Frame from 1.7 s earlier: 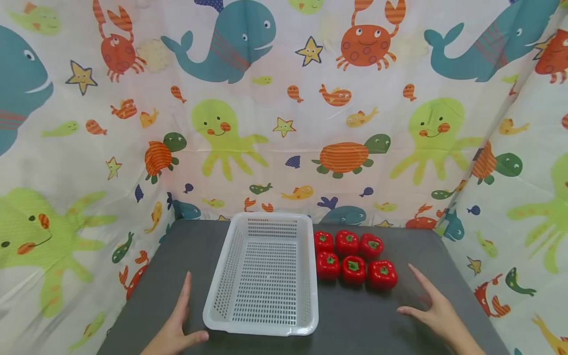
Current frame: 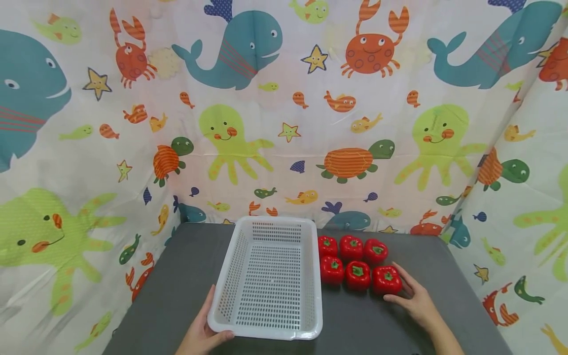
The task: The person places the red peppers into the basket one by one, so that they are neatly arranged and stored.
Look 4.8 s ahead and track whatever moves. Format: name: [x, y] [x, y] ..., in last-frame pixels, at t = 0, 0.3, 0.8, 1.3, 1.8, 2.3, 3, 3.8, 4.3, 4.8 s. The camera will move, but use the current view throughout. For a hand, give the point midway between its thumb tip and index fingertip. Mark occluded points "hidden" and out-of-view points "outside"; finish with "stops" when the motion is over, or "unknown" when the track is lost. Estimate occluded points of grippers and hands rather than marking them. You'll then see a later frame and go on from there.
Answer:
red bell pepper: [387, 280] [388, 280] [396, 278] [396, 274] [388, 272] [374, 272] [344, 262] [322, 251] [305, 243] [294, 240]
right hand: [388, 275] [390, 274] [399, 272] [400, 268] [391, 265] [378, 264] [348, 256] [327, 248] [310, 241] [299, 236]

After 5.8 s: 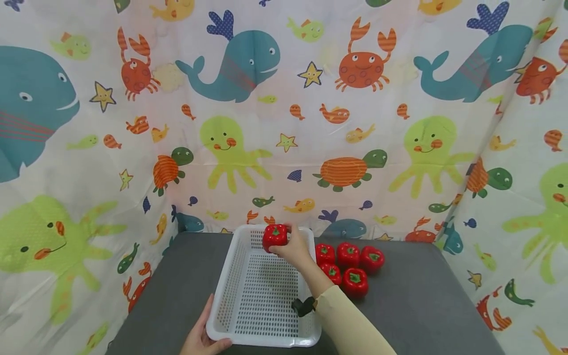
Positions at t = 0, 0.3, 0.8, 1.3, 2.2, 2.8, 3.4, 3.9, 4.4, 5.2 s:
red bell pepper: [275, 238] [269, 242] [259, 248] [255, 251] stops
right hand: [280, 233] [274, 238] [263, 244] [261, 248] [261, 248] [266, 249] [269, 241] [272, 237] [291, 246] [328, 261]

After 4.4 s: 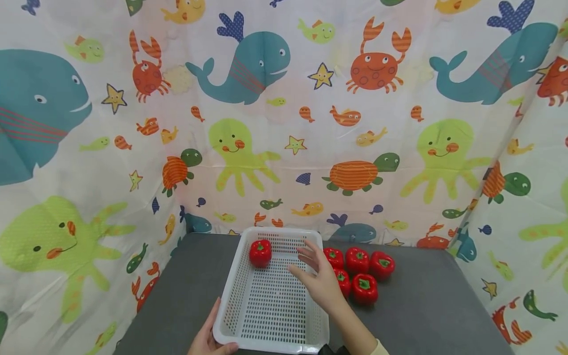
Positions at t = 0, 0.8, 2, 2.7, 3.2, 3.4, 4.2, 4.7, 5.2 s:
red bell pepper: [365, 289] [365, 289] [364, 288] [370, 288] [371, 277] [366, 271] [337, 244] [321, 238] [305, 236]
right hand: [299, 251] [337, 267] [363, 283] [370, 283] [372, 268] [369, 263] [339, 240] [323, 234] [308, 232]

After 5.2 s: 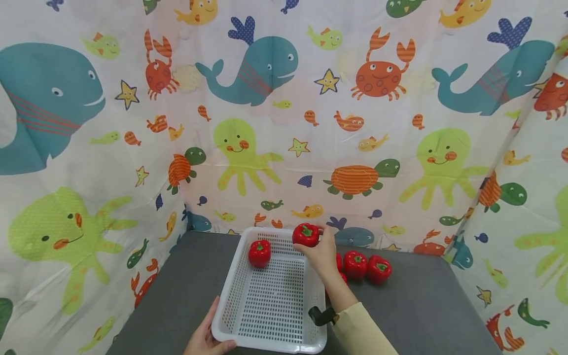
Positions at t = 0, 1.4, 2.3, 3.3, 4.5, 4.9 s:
red bell pepper: [306, 237] [284, 254] stops
right hand: [308, 233] [287, 250] [286, 252] [308, 233] [343, 274] [338, 278]

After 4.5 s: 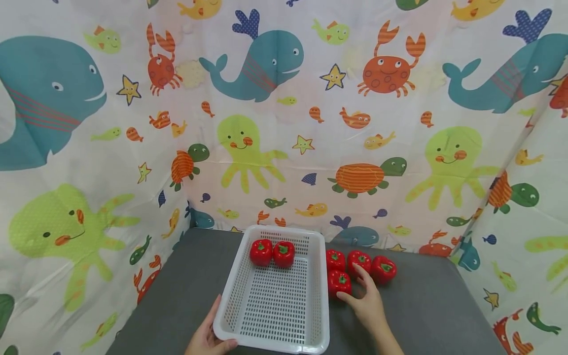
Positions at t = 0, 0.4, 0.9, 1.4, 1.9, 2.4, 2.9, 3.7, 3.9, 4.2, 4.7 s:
red bell pepper: [339, 284] [340, 284] [340, 286] [347, 285] [348, 273] [324, 251] [305, 244] [280, 242] [275, 245] [266, 254] [256, 267]
right hand: [346, 274] [341, 278] [344, 284] [352, 283] [351, 268] [329, 250] [310, 242] [286, 240] [279, 243] [272, 252] [262, 265]

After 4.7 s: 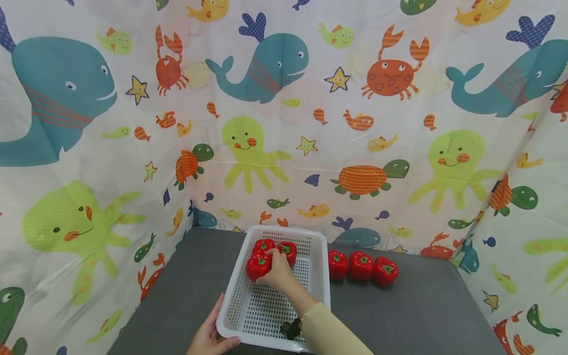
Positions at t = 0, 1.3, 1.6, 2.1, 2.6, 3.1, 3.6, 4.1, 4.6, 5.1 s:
right hand: [265, 265] [265, 266] [270, 259] [282, 252] [305, 254] [329, 264] [357, 269] [386, 275] [397, 269] [392, 268]

